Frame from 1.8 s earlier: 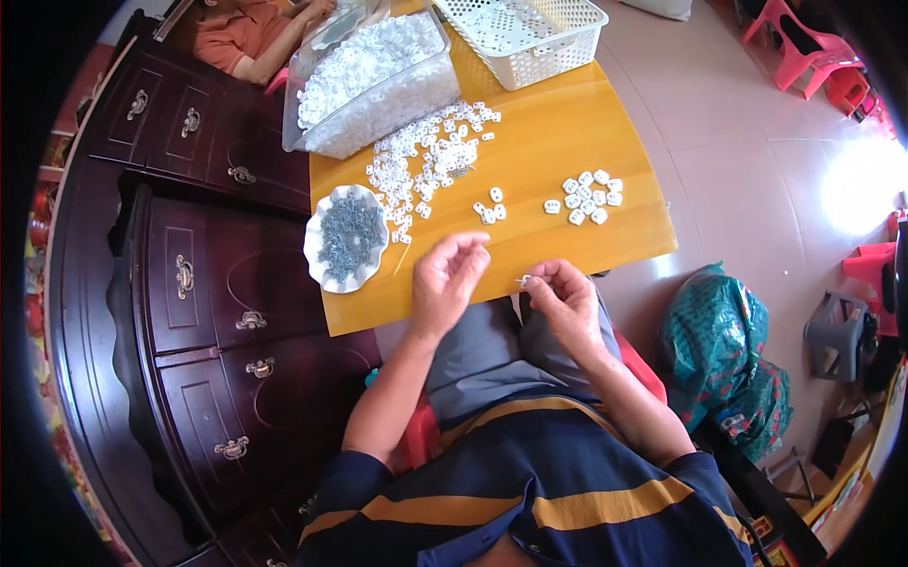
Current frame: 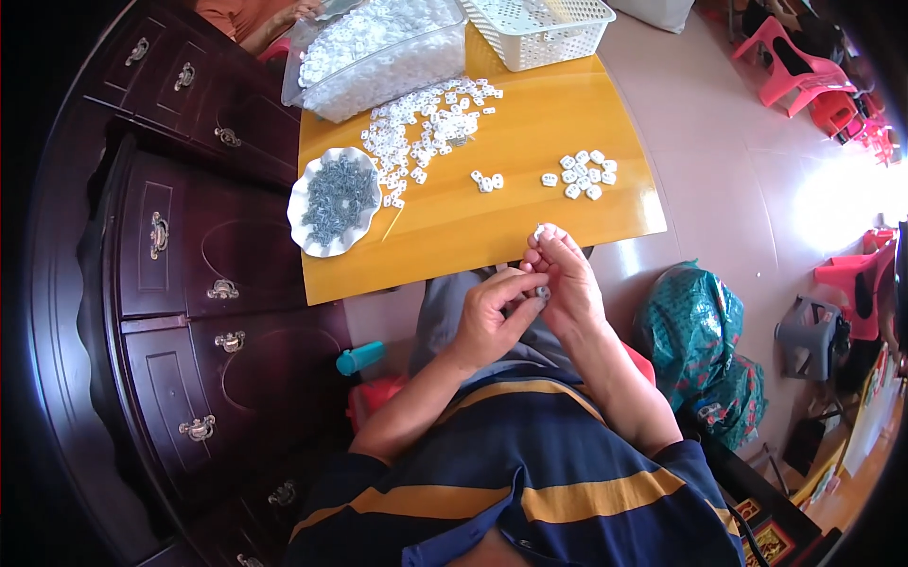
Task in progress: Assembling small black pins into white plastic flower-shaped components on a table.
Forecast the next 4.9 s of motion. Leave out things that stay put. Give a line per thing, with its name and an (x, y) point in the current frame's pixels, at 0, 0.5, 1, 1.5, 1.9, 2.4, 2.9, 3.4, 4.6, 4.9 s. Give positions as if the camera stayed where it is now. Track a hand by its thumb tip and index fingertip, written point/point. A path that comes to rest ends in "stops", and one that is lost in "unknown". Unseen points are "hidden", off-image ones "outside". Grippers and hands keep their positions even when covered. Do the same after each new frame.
small white plastic piece with pins: (541, 231) (562, 275) (534, 304) (515, 335) (511, 333) (508, 331) (508, 329) (506, 331) hidden hidden
white plastic component with holes: (542, 292) (555, 358) (535, 380) (489, 343) (488, 338) (492, 337) (499, 340) (497, 335) (502, 340) (500, 343)
left hand: (539, 299)/(545, 280) (548, 357)/(556, 347) (536, 379)/(533, 369) (487, 344)/(492, 328) (485, 339)/(491, 322) (489, 338)/(492, 320) (495, 343)/(500, 327) (496, 340)/(491, 313) (513, 354)/(509, 326) (507, 346)/(502, 325)
right hand: (544, 234)/(543, 233) (567, 278)/(558, 277) (542, 311)/(538, 309) (524, 335)/(522, 329) (518, 334)/(513, 324) (513, 332)/(510, 325) (512, 330)/(511, 324) (510, 331)/(510, 325) (512, 331)/(505, 333) (511, 329)/(504, 332)

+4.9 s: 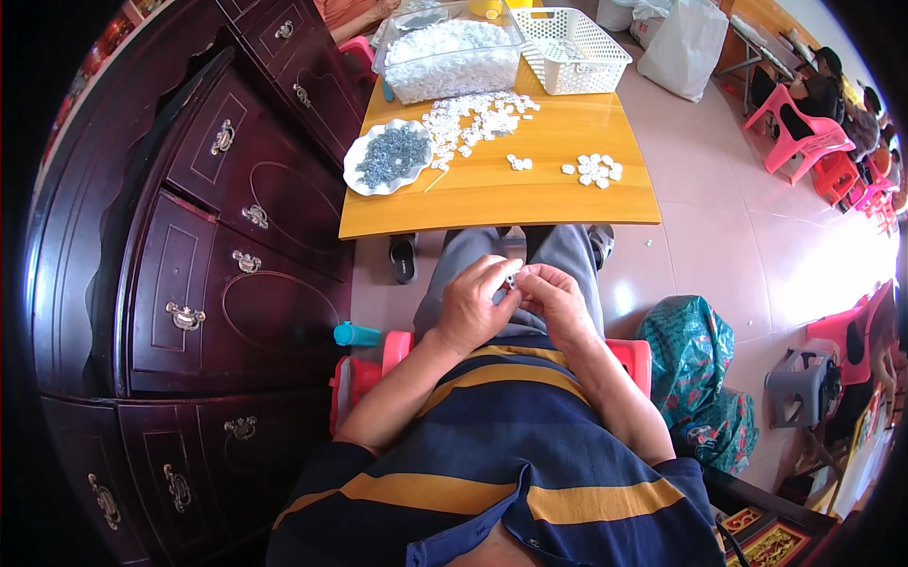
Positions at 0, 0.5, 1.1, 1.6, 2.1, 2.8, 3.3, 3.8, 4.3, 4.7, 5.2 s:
white plastic component with holes: (512, 281) (512, 279) (517, 276) (540, 251) hidden hidden hidden hidden hidden hidden hidden
white rounded plastic component: (518, 164) (518, 164) (518, 164) (518, 164) (518, 164) (513, 173) (521, 174) (530, 174) (538, 175) stops
left hand: (518, 288)/(517, 262) (519, 286)/(518, 265) (524, 280)/(525, 264) (544, 257)/(546, 233) (512, 181)/(512, 163) (514, 181)/(511, 181) (515, 186)/(513, 186) (511, 177)/(509, 182) (517, 180)/(520, 188) (524, 183)/(522, 191) (504, 154)/(508, 134)
right hand: (524, 272)/(516, 277) (527, 268)/(517, 278) (530, 267)/(520, 282) (553, 247)/(544, 254) (600, 196)/(605, 202) (568, 193)/(571, 187) (527, 189)/(529, 181) (545, 194)/(541, 186) (546, 193)/(544, 174) (541, 198)/(540, 189) (549, 218)/(552, 219)

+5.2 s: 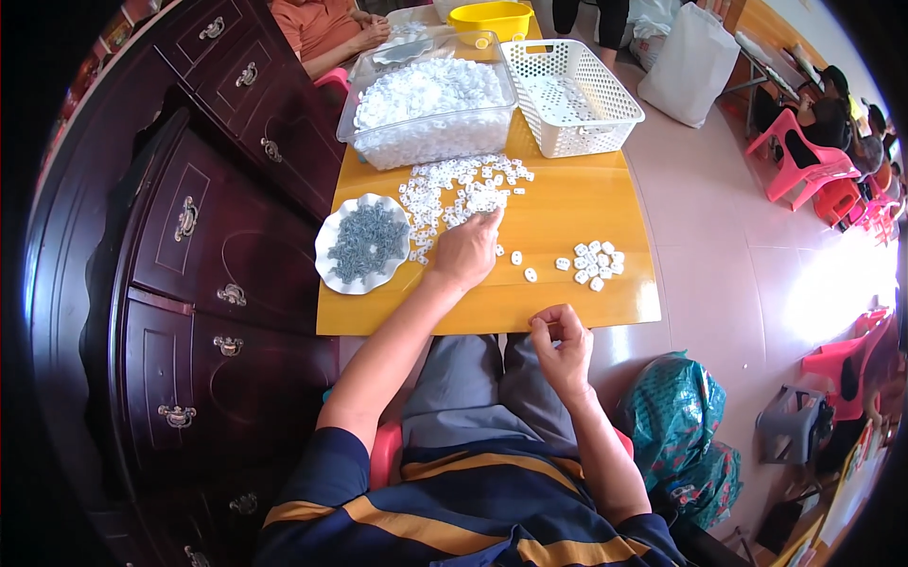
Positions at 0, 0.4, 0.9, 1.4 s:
left hand: (493, 235)/(498, 209) (489, 238)/(500, 217) (480, 267)/(482, 249) (480, 330)/(477, 314)
right hand: (539, 320)/(543, 322) (532, 323)/(539, 325) (527, 338)/(531, 337) (538, 362)/(534, 356)

